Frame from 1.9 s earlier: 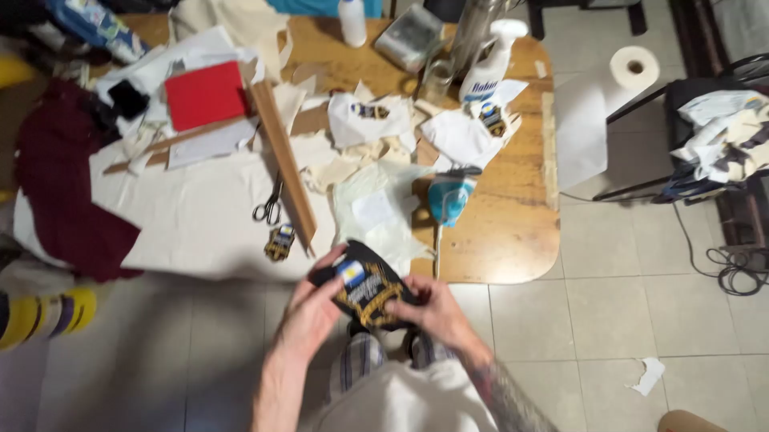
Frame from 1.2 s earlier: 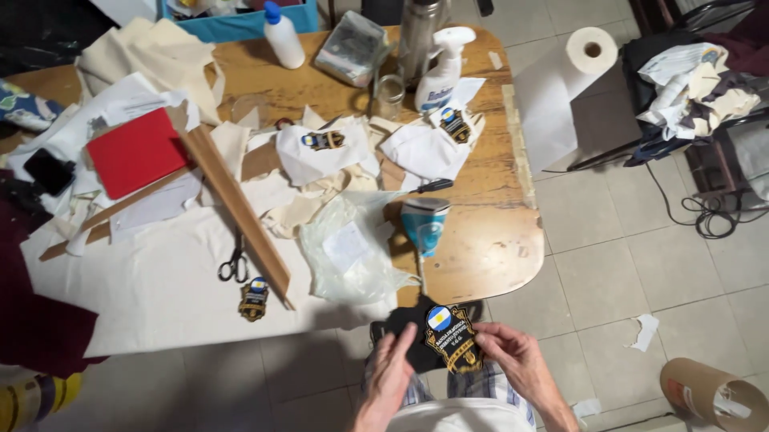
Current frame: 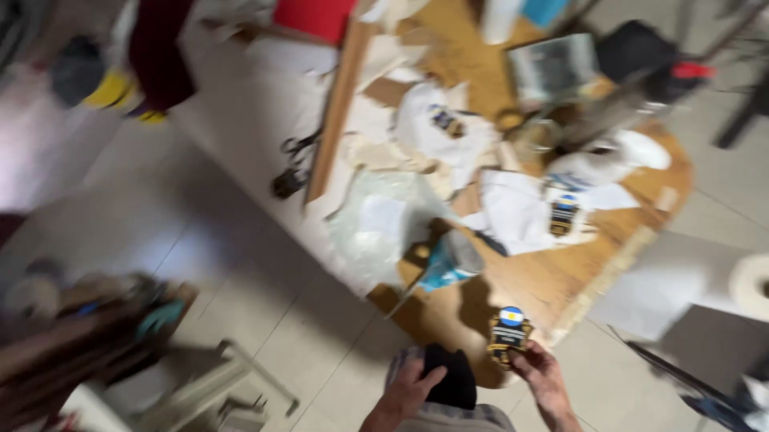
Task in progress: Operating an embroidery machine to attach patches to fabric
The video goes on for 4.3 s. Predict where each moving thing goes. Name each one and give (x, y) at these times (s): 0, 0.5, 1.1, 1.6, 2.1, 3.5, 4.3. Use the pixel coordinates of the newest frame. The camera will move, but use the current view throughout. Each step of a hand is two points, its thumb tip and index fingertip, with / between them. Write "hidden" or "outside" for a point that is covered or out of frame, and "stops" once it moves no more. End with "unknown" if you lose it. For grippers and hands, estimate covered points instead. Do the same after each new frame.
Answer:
large embroidered shield patch: (509, 336) (522, 329) (529, 341) (532, 324) (575, 310) hidden outside
small embroidered shield patch: (290, 181) (290, 181) (293, 225) (408, 265) (522, 304) stops
black fabric piece: (448, 377) (304, 263) (291, 250) (456, 376) (452, 385) outside outside
left hand: (445, 370)/(436, 380) (300, 227)/(303, 241) (291, 231)/(284, 239) (467, 362)/(465, 355) (458, 385)/(469, 376) outside outside
right hand: (513, 355)/(513, 346) (531, 347)/(532, 340) (530, 373)/(534, 357) (520, 346)/(516, 342) (571, 321)/(565, 313) outside outside

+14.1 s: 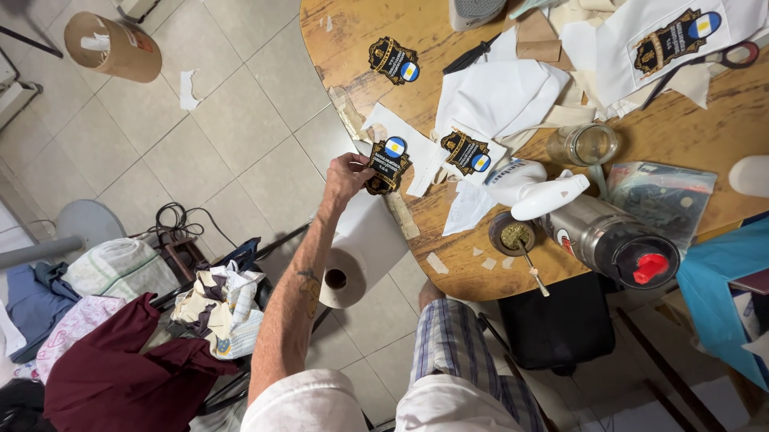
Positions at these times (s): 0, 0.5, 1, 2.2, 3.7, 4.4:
large embroidered shield patch: (387, 166) (398, 112) outside hidden hidden hidden
left hand: (373, 172)/(367, 164) (379, 125)/(371, 115) outside outside outside outside

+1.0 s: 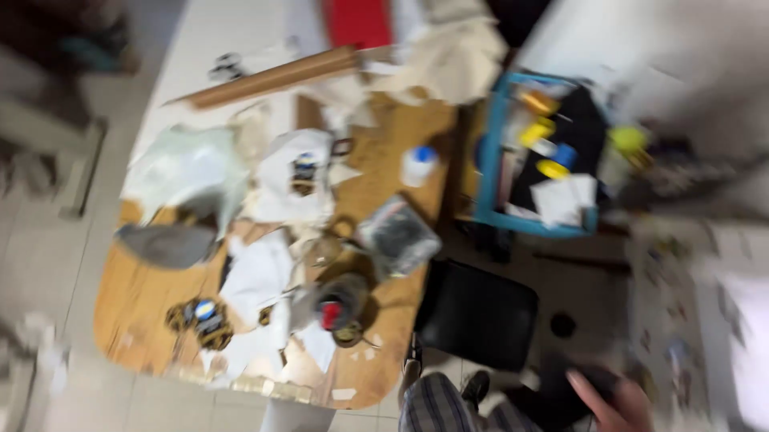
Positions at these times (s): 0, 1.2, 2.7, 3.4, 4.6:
black fabric piece: hidden outside (663, 306) (733, 303) (732, 304)
left hand: outside/(386, 378) outside (678, 309)/(672, 314) (736, 312)/(753, 314) (744, 313)/(750, 318)

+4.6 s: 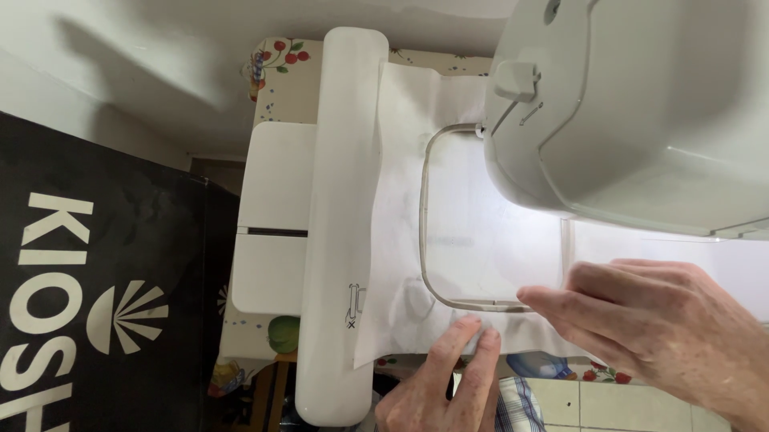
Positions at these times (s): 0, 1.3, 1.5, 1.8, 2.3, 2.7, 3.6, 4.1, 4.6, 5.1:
black fabric piece: (452, 384) outside outside outside outside outside (446, 375) (429, 365) (456, 381) (462, 364)
metal thread snips: (610, 353) (610, 353) (610, 353) (610, 353) (610, 353) (610, 353) (687, 391) (682, 293) (589, 237) (584, 230)
left hand: (479, 343)/(493, 333) outside outside outside outside (551, 394)/(527, 367) (507, 280)/(480, 293) (498, 273)/(488, 274) (513, 279)/(504, 282) (538, 248)/(517, 248)
right hand: (585, 286)/(565, 273) outside outside outside outside outside outside/(686, 393) (699, 331)/(664, 282) (593, 259)/(587, 224) (573, 241)/(568, 206)

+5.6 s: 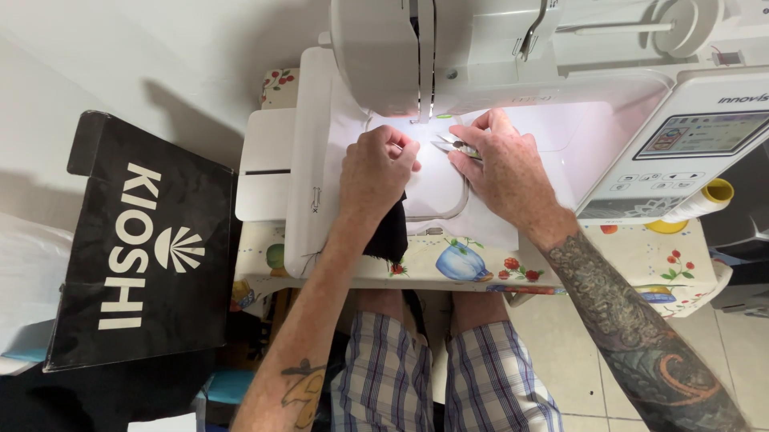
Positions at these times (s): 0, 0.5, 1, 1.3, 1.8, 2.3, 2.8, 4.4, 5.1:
black fabric piece: (387, 234) (357, 255) (362, 276) (347, 282) outside outside outside hidden hidden
metal thread snips: (457, 146) (438, 197) (436, 201) (458, 188) (541, 249) (542, 258) (543, 271) stops
left hand: (413, 144)/(411, 152) (386, 176)/(389, 174) (390, 182)/(395, 183) (370, 178)/(373, 183) (291, 370)/(295, 369) outside (375, 348)/(360, 327) outside (277, 251)/(273, 230)
right hand: (453, 158)/(449, 134) (439, 210)/(431, 199) (440, 215)/(429, 200) (454, 203)/(440, 184) (539, 265)/(533, 233) outside/(303, 383) (476, 277)/(469, 265) (540, 244)/(533, 223) (537, 265)/(536, 239)

